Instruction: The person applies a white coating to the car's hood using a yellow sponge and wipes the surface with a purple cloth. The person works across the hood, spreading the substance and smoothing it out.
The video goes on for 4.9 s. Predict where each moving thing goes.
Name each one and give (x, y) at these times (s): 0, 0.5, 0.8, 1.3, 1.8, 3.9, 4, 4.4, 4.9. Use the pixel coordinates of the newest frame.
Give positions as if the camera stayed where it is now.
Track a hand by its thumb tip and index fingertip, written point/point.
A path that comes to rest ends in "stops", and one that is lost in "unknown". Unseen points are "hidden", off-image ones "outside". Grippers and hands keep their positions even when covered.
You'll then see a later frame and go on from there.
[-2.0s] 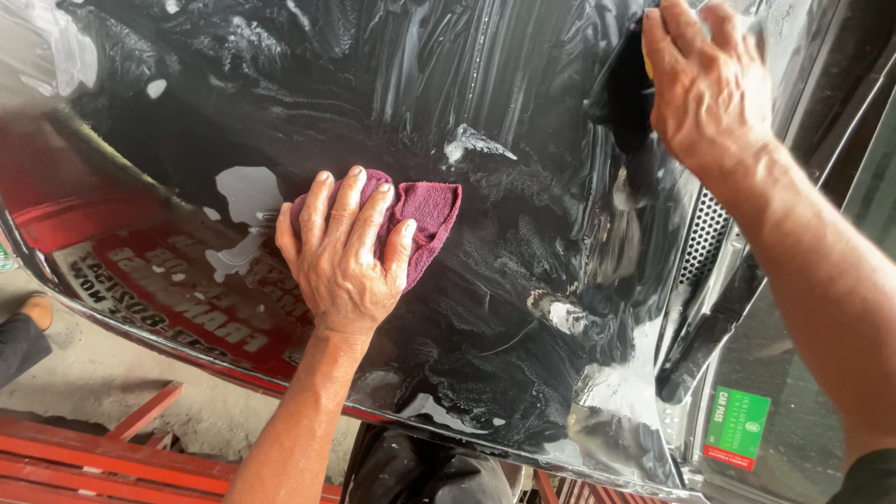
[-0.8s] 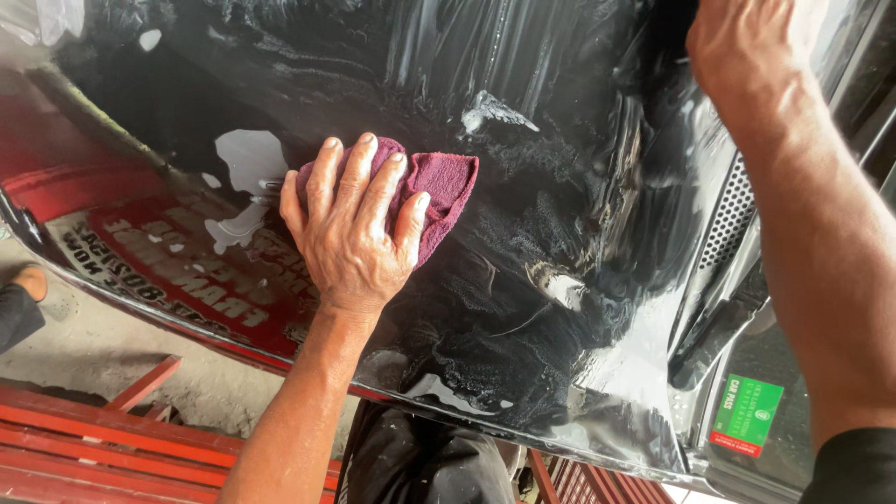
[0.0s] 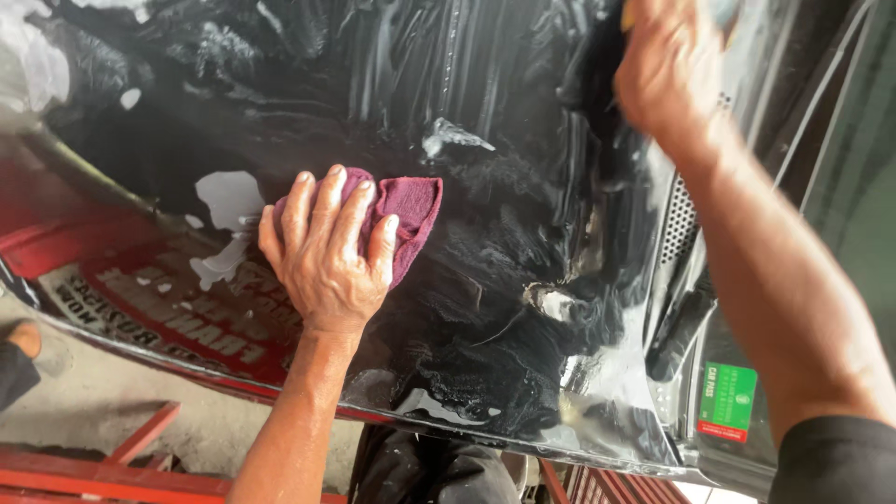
purple cloth: (375, 221) (367, 214) (367, 206) (592, 198) (635, 377) hidden (169, 283) (536, 325) (331, 192)
gray and yellow sanding pad: (633, 17) (618, 184) (610, 274) outside outside outside outside (682, 478) (619, 441)
left hand: (392, 215)/(365, 186) (387, 210)/(358, 182) (414, 228)/(361, 176) (602, 217)/(614, 167) (660, 410)/(671, 364) unknown
right hand: (641, 41)/outside (630, 91)/(630, 48) (575, 302)/(570, 253) outside/(713, 498) outside outside outside outside/(700, 457) (660, 467)/(646, 423)

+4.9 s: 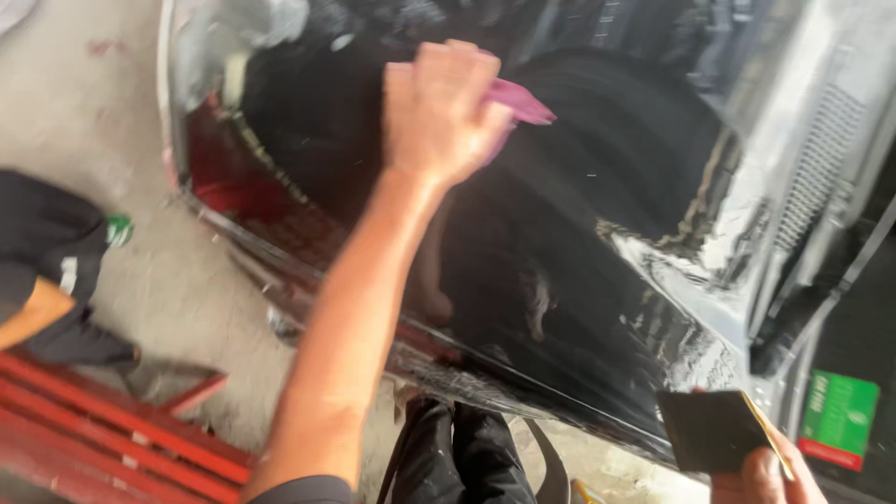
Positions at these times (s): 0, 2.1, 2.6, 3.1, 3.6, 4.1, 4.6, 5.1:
purple cloth: (483, 101) hidden (546, 187) (491, 175) stops
gray and yellow sanding pad: (717, 430) (810, 193) (834, 191) (743, 200) (732, 209) (782, 180) (864, 185) (890, 223)
right hand: (771, 460)/(751, 415) (872, 212)/(846, 183) (895, 213)/(873, 181) (770, 217)/(757, 166) (723, 216)/(722, 168) (810, 180)/(794, 146) (876, 187)/(869, 144) (849, 216)/(880, 200)

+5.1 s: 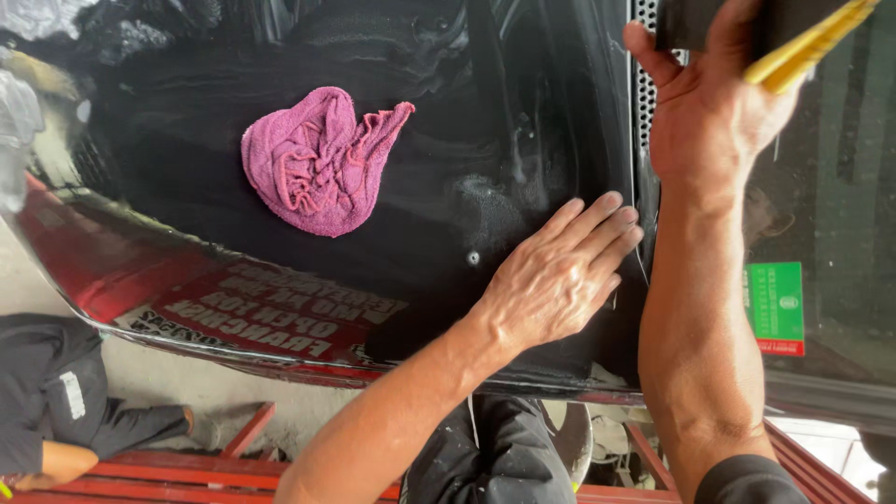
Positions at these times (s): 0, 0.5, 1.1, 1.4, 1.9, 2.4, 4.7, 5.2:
purple cloth: (316, 161) (323, 122) (297, 73) (288, 51) (292, 53) (296, 53) (301, 55) (303, 65)
gray and yellow sanding pad: (770, 31) (590, 277) outside outside outside (585, 39) hidden hidden
left hand: (616, 275)/(634, 224) (388, 145)/(346, 80) (359, 72)/(316, 24) (353, 46)/outside (359, 51)/(313, 5) (361, 47)/(316, 2) (366, 56)/(321, 7) (367, 65)/(325, 18)
right hand: (717, 43)/(753, 3) (574, 307)/(607, 240) (539, 30)/outside outside outside (614, 45)/outside outside outside

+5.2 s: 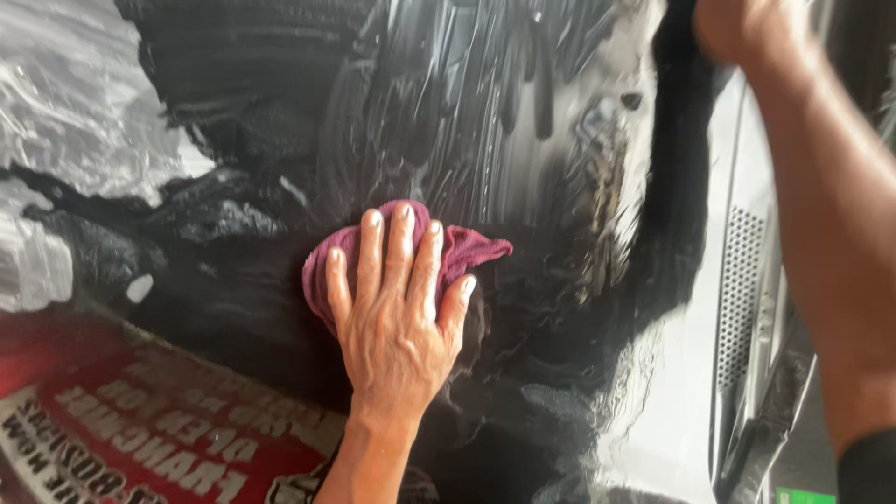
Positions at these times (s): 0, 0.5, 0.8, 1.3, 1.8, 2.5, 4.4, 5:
purple cloth: (395, 260) (396, 261) (397, 263) (393, 262) (392, 259) (391, 258) (366, 290) (392, 396)
gray and yellow sanding pad: hidden hidden (695, 168) (669, 176) (635, 257) (588, 380) (635, 477) outside
left hand: (466, 279)/(431, 229) (469, 280)/(432, 228) (469, 281)/(433, 229) (470, 279)/(432, 230) (470, 279)/(432, 229) (469, 273)/(435, 226) (442, 290)/(424, 269) (437, 419)/(408, 356)
right hand: (703, 5)/outside (709, 68)/(721, 62) (666, 152)/(682, 95) (644, 201)/(635, 164) (640, 264)/(606, 229) (614, 399)/(570, 350) (611, 495)/(627, 454) outside

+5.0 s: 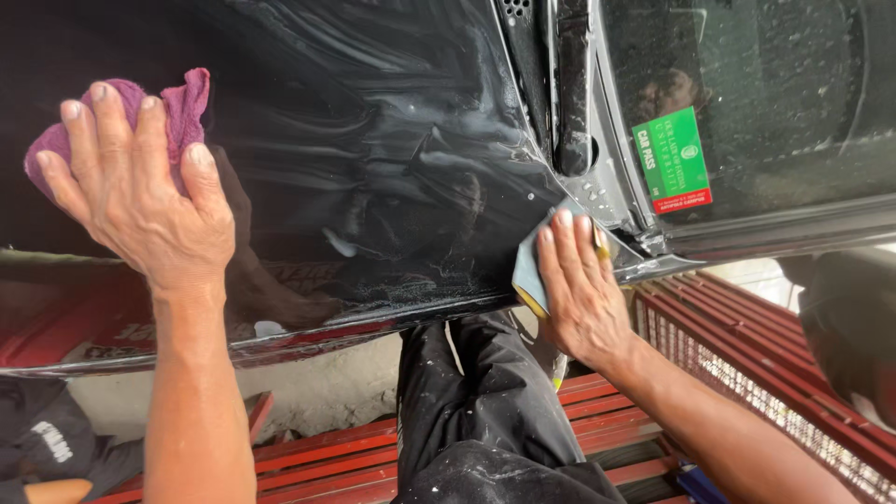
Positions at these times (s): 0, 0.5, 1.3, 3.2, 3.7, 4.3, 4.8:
purple cloth: (126, 133) (143, 120) (154, 124) hidden (40, 238) (5, 252) (7, 253)
gray and yellow sanding pad: (554, 258) (540, 261) (596, 293) (341, 290) (281, 303) (284, 194) (242, 187)
left hand: (190, 144)/(151, 98) (191, 147)/(145, 106) (169, 173)/(151, 147) unknown
right hand: (523, 280)/(536, 207) (517, 304)/(535, 231) (553, 324)/(582, 271) (370, 292)/(316, 286) (320, 303)/(258, 292) (345, 217)/(260, 182) (296, 206)/(208, 169)

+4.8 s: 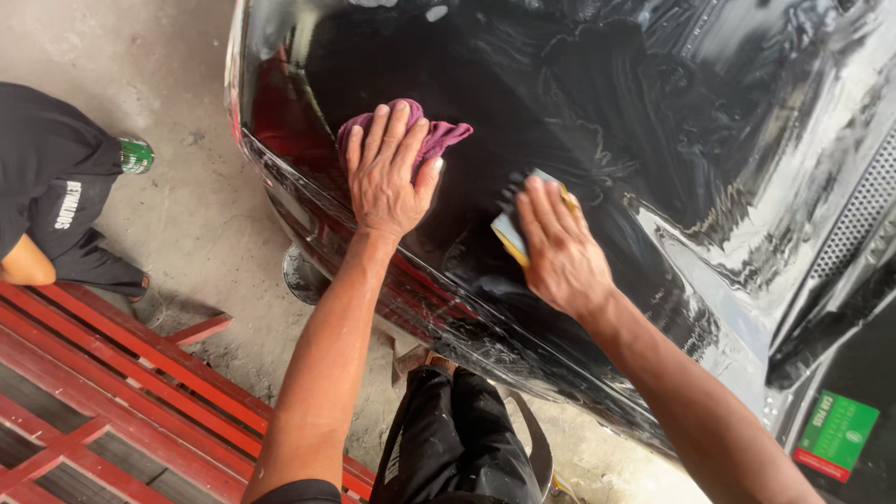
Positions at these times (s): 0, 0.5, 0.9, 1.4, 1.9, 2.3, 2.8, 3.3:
purple cloth: (395, 137) (396, 137) (396, 134) (395, 133) (607, 247) (550, 133) (582, 217) (615, 305)
gray and yellow sanding pad: (532, 220) (574, 265) (688, 375) (525, 192) (713, 384) (722, 380) (716, 393) (712, 393)
left hand: (436, 156)/(420, 120) (431, 160)/(414, 124) (431, 155)/(413, 119) (427, 157)/(411, 118) (651, 313)/(650, 255) (594, 172)/(582, 129) (339, 8)/outside (664, 358)/(671, 294)
right hand: (543, 256)/(532, 197) (585, 308)/(577, 248) (652, 384)/(674, 324) (524, 233)/(539, 175) (676, 399)/(702, 363) (672, 387)/(714, 351) (678, 405)/(718, 373) (673, 400)/(710, 366)

